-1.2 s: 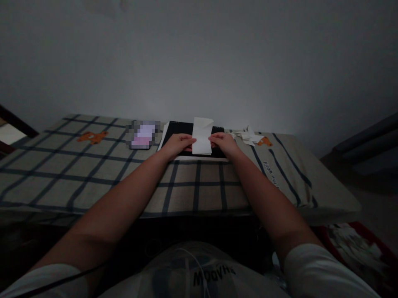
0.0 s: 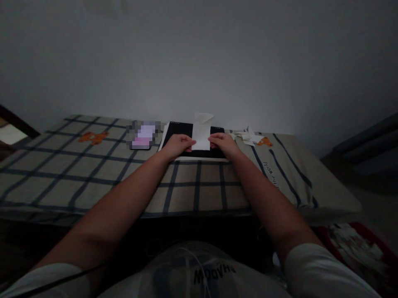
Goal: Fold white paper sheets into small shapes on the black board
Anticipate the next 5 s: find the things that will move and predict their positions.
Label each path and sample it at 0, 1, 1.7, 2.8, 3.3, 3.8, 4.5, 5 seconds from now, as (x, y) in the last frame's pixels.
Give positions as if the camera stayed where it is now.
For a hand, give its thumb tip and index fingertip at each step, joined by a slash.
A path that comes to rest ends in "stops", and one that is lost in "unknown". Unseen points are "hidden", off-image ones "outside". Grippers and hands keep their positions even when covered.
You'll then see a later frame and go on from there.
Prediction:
folded white paper sheet: (202, 132) (204, 128) (204, 129) (200, 147) (198, 145) (198, 146) (199, 146) (199, 150)
left hand: (195, 142)/(193, 144) (195, 143)/(193, 143) (194, 138)/(191, 142) (189, 140)/(192, 141) (189, 137)/(191, 137) (190, 135)/(191, 136) (193, 140)/(190, 126) (194, 141)/(191, 125)
right hand: (208, 139)/(208, 139) (209, 139)/(210, 139) (207, 140)/(209, 141) (205, 152)/(203, 142) (204, 155)/(201, 142) (206, 150)/(205, 150) (206, 145)/(207, 146) (204, 149)/(204, 150)

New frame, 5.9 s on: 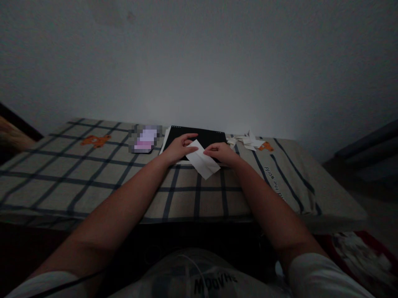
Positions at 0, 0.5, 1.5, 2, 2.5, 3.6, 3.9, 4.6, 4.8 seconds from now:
folded white paper sheet: (203, 159) (203, 159) (199, 152) (198, 155) (196, 154) (196, 154) (196, 154) (193, 152) (193, 152)
left hand: (198, 149)/(197, 136) (198, 149)/(199, 140) (198, 146)/(198, 137) (204, 154)/(201, 147) (202, 154)/(200, 146) (203, 154)/(201, 148) (203, 154)/(201, 147) (199, 152)/(198, 146) (199, 151)/(198, 145)

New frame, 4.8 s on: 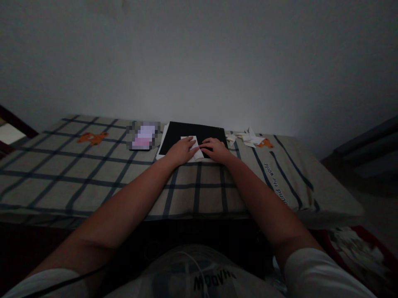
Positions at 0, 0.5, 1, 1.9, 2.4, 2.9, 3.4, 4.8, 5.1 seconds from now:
right hand: (202, 149)/(198, 147) (201, 151)/(198, 149) (201, 151)/(198, 149) (197, 156)/(195, 149) (197, 159)/(195, 154) (197, 158)/(193, 156) (197, 157)/(193, 159) (197, 157)/(194, 155) (198, 158)/(194, 153)

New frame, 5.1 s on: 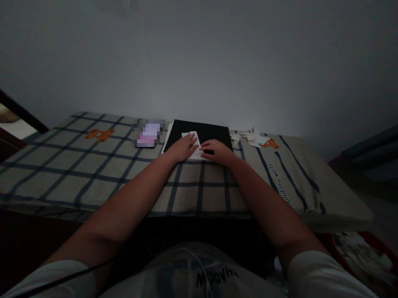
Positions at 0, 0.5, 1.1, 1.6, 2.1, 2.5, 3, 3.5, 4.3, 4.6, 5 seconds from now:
right hand: (201, 156)/(198, 151) (202, 155)/(199, 155) (202, 155)/(199, 154) (203, 156)/(201, 157) (204, 149)/(201, 153) (202, 154)/(199, 152) (201, 155)/(198, 154) (202, 153)/(199, 151) (201, 148)/(199, 149) (201, 149)/(198, 147) (202, 155)/(198, 149)

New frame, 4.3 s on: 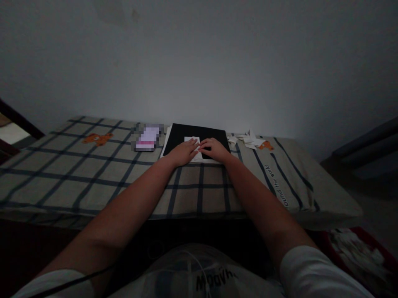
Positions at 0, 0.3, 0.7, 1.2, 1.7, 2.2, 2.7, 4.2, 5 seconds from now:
left hand: (198, 151)/(200, 143) (198, 151)/(200, 143) (198, 151)/(200, 143) (197, 149)/(198, 142) (197, 152)/(198, 142) (197, 152)/(198, 142) (197, 152)/(197, 142) (197, 160)/(197, 144) (193, 149)/(195, 145)

